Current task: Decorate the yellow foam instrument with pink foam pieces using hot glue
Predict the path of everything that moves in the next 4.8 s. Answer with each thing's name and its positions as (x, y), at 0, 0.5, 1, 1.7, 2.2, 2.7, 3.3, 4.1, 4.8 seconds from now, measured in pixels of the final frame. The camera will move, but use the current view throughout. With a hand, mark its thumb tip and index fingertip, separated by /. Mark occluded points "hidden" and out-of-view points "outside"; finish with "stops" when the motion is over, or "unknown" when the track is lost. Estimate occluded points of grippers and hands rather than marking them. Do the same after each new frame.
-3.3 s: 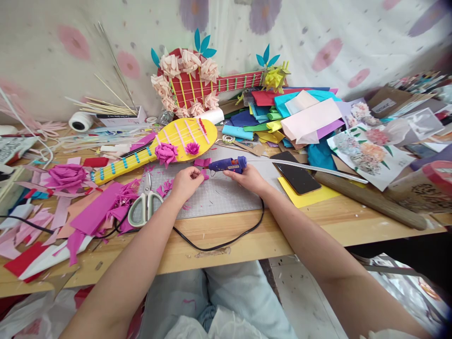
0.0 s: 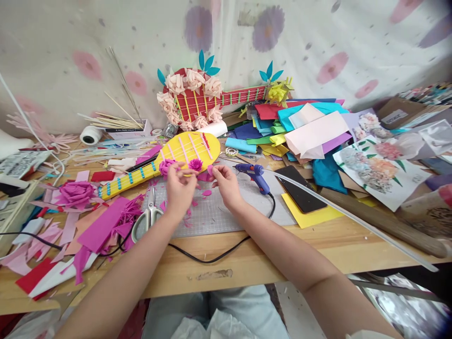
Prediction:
yellow foam instrument: (175, 157) (175, 158) (171, 159) (166, 161) stops
small pink foam petal: (210, 169) (211, 172) (211, 175) (182, 181) (175, 178) (172, 175) (172, 178) hidden hidden
left hand: (195, 173)/(184, 164) (155, 183)/(150, 161) unknown
right hand: (211, 167)/(213, 171) (210, 168)/(214, 172) (210, 172)/(215, 174) (185, 180)/(184, 173) (179, 176)/(176, 169) (174, 179)/(172, 171) (175, 180)/(172, 173) (173, 184)/(168, 174) (179, 181)/(170, 170)

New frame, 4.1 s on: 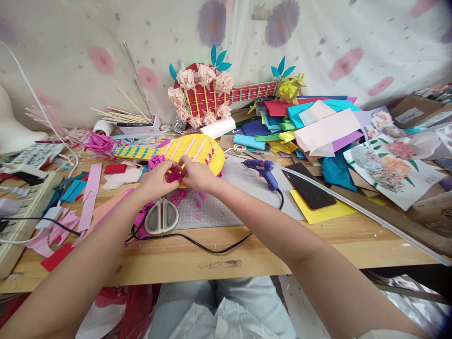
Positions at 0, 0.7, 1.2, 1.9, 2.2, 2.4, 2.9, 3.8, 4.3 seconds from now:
left hand: (179, 181)/(180, 171) (181, 179)/(181, 168) (180, 182)/(184, 166) (178, 180)/(185, 169) (178, 180)/(181, 174) (178, 181)/(182, 174) (177, 182)/(186, 172) (178, 174)/(180, 151) (185, 170)/(184, 148)
right hand: (184, 177)/(179, 167) (190, 174)/(182, 163) (221, 170)/(218, 166) (226, 174)/(223, 169) (225, 175)/(222, 170) (225, 176)/(222, 170) (225, 176)/(222, 171) (216, 183)/(219, 180) (220, 175)/(220, 169)

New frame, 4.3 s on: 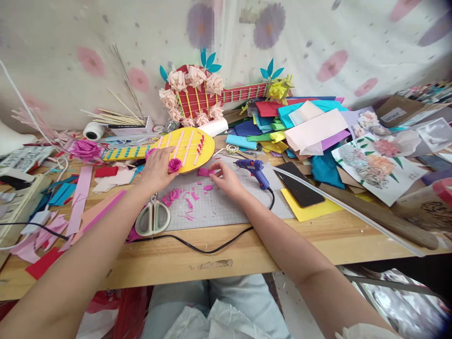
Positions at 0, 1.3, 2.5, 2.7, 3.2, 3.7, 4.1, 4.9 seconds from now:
blue hot glue gun: (254, 169) (254, 168) (234, 177) (233, 179) (233, 178) (232, 177) (232, 178) (247, 164)
left hand: (177, 171)/(175, 149) (207, 188)/(209, 187) (203, 185)/(201, 181) (202, 185)/(200, 179) (203, 185)/(199, 180) (203, 185)/(200, 179) (203, 185)/(199, 179) (202, 181)/(196, 176)
right hand: (212, 175)/(211, 170) (251, 179)/(261, 172) (228, 185)/(232, 186) (227, 186)/(231, 186) (226, 186)/(231, 187) (226, 185)/(228, 184) (226, 187)/(227, 185) (239, 169)/(245, 169)

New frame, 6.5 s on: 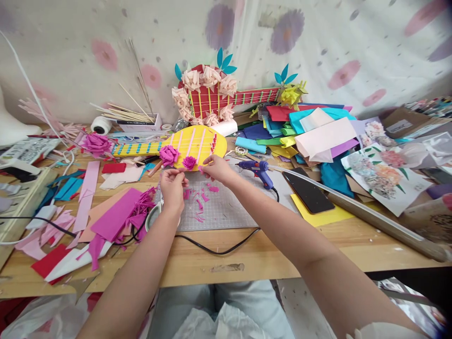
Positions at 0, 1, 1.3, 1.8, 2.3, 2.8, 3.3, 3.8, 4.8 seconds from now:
left hand: (185, 174)/(176, 173) (171, 172)/(164, 170) (172, 173)/(165, 170) (189, 174)/(178, 161) (194, 169)/(185, 148) (191, 169)/(189, 147) (207, 181)/(212, 178) (208, 193)/(213, 188) (208, 191)/(211, 184)
right hand: (201, 170)/(203, 165) (193, 166)/(197, 160) (197, 158)/(201, 158) (201, 161)/(204, 159) (202, 161)/(204, 160) (202, 162)/(205, 160) (232, 182)/(231, 184) (265, 187)/(282, 188) (253, 176)/(258, 178)

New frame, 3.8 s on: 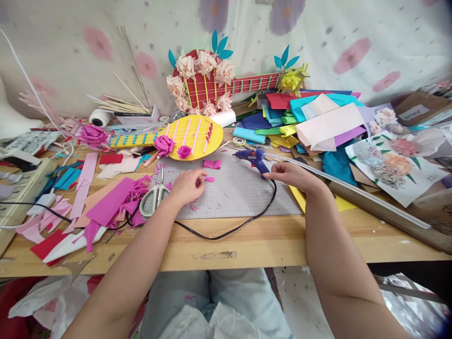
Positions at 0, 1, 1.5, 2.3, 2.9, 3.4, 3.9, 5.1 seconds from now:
bunch of pink foam scraps: (193, 204) (193, 204) (193, 204) (194, 191) (195, 192) (189, 188) (189, 188) hidden
left hand: (202, 183)/(208, 178) (202, 180)/(206, 174) (205, 178)/(206, 179) (198, 196)/(205, 186) (204, 189)/(205, 193) (146, 173)/(146, 174) (184, 167)/(180, 164) (170, 169)/(173, 166)
right hand: (261, 175)/(278, 177) (250, 165)/(255, 168) (250, 165)/(255, 167) (249, 165)/(255, 167) (249, 166)/(255, 167) (250, 166)/(254, 166) stops

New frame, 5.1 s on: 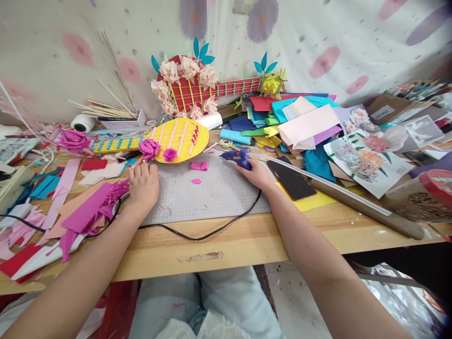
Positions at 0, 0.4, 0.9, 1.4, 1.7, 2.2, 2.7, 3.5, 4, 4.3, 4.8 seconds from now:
left hand: (155, 173)/(159, 170) (197, 183)/(196, 182) (198, 181)/(195, 175) (192, 173)/(197, 173) (189, 177)/(194, 175) (194, 177)/(191, 178) (199, 174)/(198, 175) (198, 172)/(195, 172) (196, 171)/(193, 171) (193, 172)/(192, 172) (198, 173)/(194, 169)
right hand: (236, 167)/(239, 165) (236, 166)/(239, 166) (236, 166)/(240, 167) (235, 166)/(240, 166) (235, 166)/(240, 166) (235, 167)/(240, 167) (218, 177)/(226, 177) (197, 171)/(203, 168) (199, 170)/(204, 169) (203, 171)/(208, 168) (199, 172)/(205, 169)

